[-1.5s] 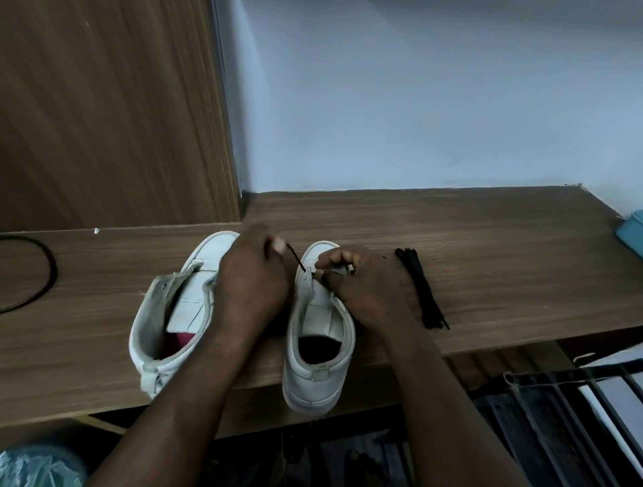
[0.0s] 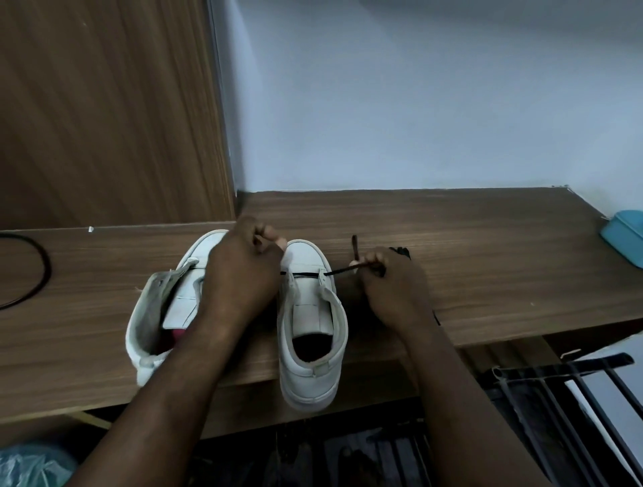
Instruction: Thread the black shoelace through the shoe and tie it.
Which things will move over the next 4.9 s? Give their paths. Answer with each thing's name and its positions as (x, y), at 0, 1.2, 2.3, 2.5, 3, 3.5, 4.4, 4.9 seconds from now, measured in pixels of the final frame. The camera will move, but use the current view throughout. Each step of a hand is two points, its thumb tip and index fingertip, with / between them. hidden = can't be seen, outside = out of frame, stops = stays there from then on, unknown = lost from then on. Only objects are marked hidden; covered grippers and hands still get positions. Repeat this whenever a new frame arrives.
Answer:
black shoelace: (323, 274) (314, 275) (308, 287) (312, 282) (340, 230) (377, 50) hidden outside
left hand: (277, 237)/(276, 240) (268, 218)/(275, 225) (256, 230)/(263, 199) (256, 179)/(279, 132) outside unknown
right hand: (360, 267)/(356, 269) (357, 238)/(347, 242) (368, 225)/(363, 217) (363, 205)/(356, 199) outside outside unknown

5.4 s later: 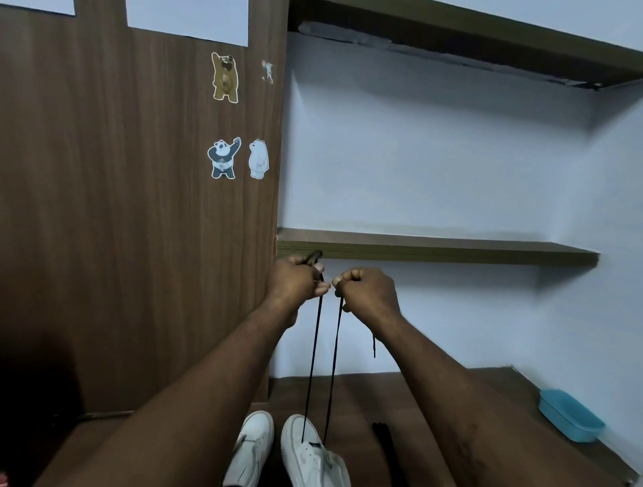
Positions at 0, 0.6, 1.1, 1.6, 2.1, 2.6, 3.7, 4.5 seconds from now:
black shoelace: (333, 362) (333, 358) (332, 346) (337, 340) (331, 402) (312, 440) (316, 434) (316, 439)
left hand: (317, 274)/(316, 270) (322, 263)/(321, 262) (315, 235)/(319, 235) (318, 244)/(321, 247) (315, 340)/(320, 345) (291, 427)/(298, 423) (288, 367)/(304, 368) (282, 413)/(282, 413)
right hand: (337, 279)/(337, 290) (352, 258)/(348, 258) (356, 250)/(339, 235) (348, 234)/(349, 242) (326, 331)/(333, 345) (316, 427)/(324, 428) (327, 364)/(326, 369) (335, 400)/(339, 407)

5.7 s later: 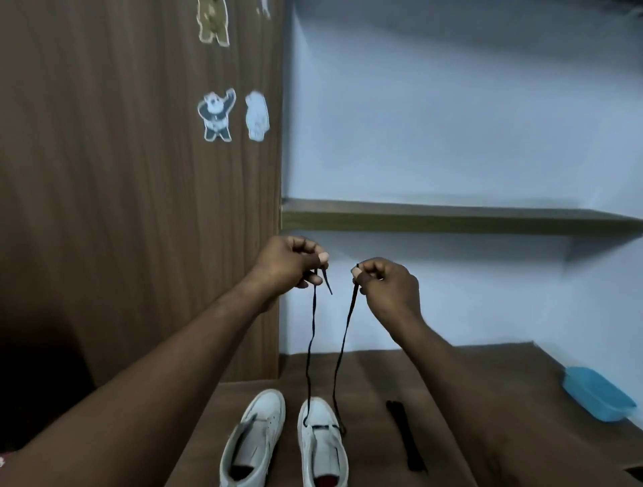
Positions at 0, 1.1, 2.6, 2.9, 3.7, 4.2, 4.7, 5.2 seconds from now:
black shoelace: (337, 370) (337, 293) (339, 286) (334, 338) (317, 395) (313, 400) (308, 398) (305, 398)
white sneaker: (323, 449) (323, 449) (323, 449) (323, 449) (323, 449) (323, 449) (301, 401) (301, 404)
left hand: (323, 257)/(322, 259) (328, 146)/(331, 156) (335, 134)/(335, 138) (326, 199)/(327, 202) (306, 411)/(308, 409) (295, 416)/(301, 401) (315, 416)/(310, 413) (299, 412)/(302, 426)
right hand: (356, 268)/(355, 275) (344, 143)/(342, 150) (352, 127)/(349, 132) (356, 201)/(351, 212) (328, 411)/(327, 415) (327, 401)/(323, 404) (319, 407)/(316, 404) (311, 410)/(311, 411)

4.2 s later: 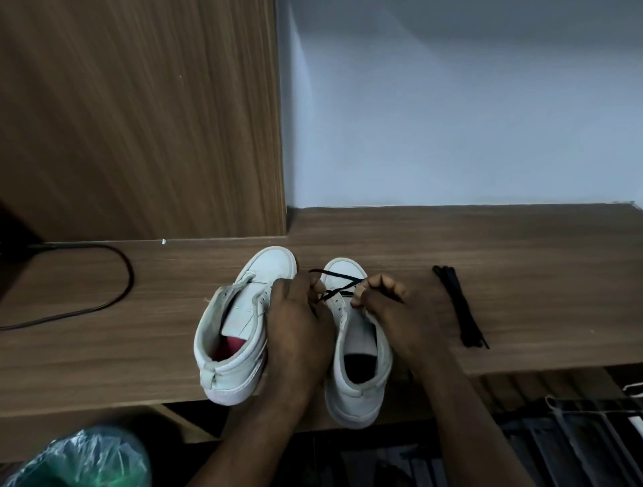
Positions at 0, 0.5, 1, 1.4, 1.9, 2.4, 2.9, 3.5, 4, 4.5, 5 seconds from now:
white sneaker: (241, 323) (241, 323) (241, 323) (241, 323) (241, 323) (228, 324) (222, 330) stops
left hand: (312, 308)/(322, 289) (344, 311)/(335, 305) (319, 305)/(323, 321) (317, 291)/(321, 321) (323, 302)/(327, 307) (297, 282)/(307, 294) (314, 317)/(309, 325) (311, 318)/(307, 328) (323, 303)/(319, 309) stops
right hand: (361, 292)/(353, 294) (346, 297)/(344, 294) (335, 301)/(336, 303) (338, 305)/(340, 298) (339, 302)/(345, 291) (349, 316)/(349, 297) (350, 312)/(349, 295) (354, 312)/(354, 299) (353, 311)/(353, 297) (353, 312)/(352, 292) (352, 311)/(356, 293)

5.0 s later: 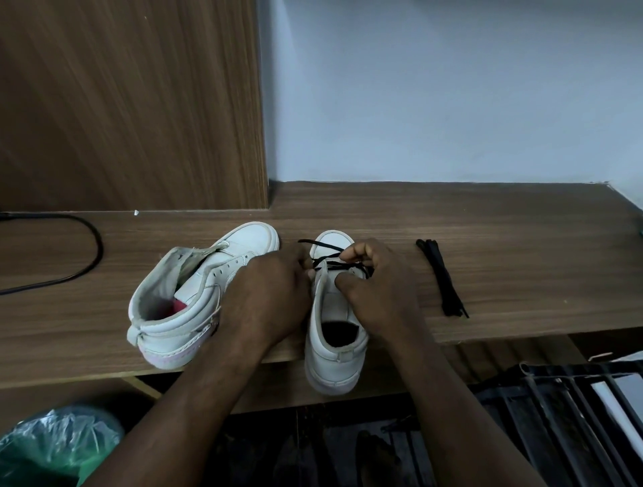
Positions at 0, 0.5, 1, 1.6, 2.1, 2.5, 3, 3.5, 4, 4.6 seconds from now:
left hand: (304, 268)/(305, 269) (296, 280)/(292, 280) (314, 264)/(320, 255) (288, 281)/(291, 285) (314, 264)/(313, 263) (319, 260)/(314, 259) (313, 265)/(312, 268) (308, 263)/(308, 267) (306, 265)/(310, 255) (295, 259)/(297, 279)
right hand: (338, 275)/(342, 256) (338, 273)/(339, 254) (338, 274)/(341, 252) (347, 268)/(348, 252) (354, 265)/(352, 262) (357, 252)/(352, 266) (345, 263)/(337, 265) (329, 261)/(329, 270) (331, 255)/(332, 269) (321, 253)/(326, 267)

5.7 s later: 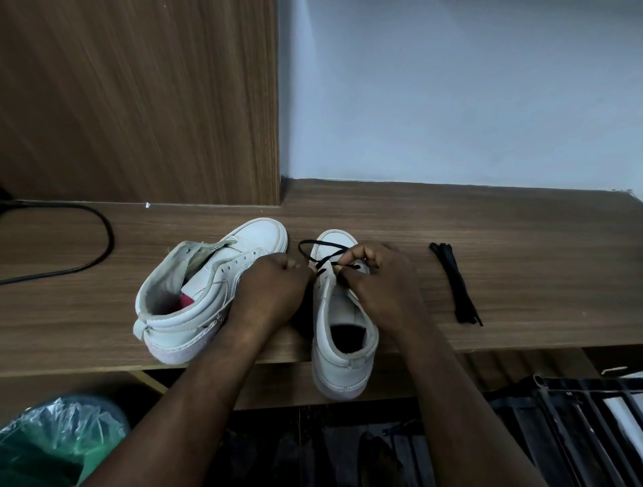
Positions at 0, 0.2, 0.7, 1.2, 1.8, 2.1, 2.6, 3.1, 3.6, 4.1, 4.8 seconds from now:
black shoelace: (323, 259) (325, 258) (318, 258) (311, 252) (328, 255) (346, 253) (351, 255) (354, 250) (350, 249) (353, 247) (359, 244)
white sneaker: (344, 315) (344, 315) (346, 316) (346, 316) (346, 316) (346, 316) (347, 318) (361, 318) (363, 318) (371, 320) (363, 317)
left hand: (309, 265)/(299, 280) (311, 262)/(308, 269) (311, 216)/(308, 205) (289, 222)/(297, 207) (299, 252)/(296, 250) (337, 240)/(349, 252) (336, 248)/(337, 260) (357, 251)/(354, 264) (363, 257)/(355, 278) (352, 266)/(352, 283) (354, 264)/(355, 277)
right hand: (338, 268)/(341, 264) (339, 260)/(347, 257) (342, 247)/(340, 246) (344, 241)/(335, 242) (358, 254)/(354, 251) (352, 250)/(367, 244) (347, 293)/(358, 275) (387, 285)/(372, 273) (387, 285)/(367, 272) (390, 282)/(369, 272) (368, 270)/(366, 269)

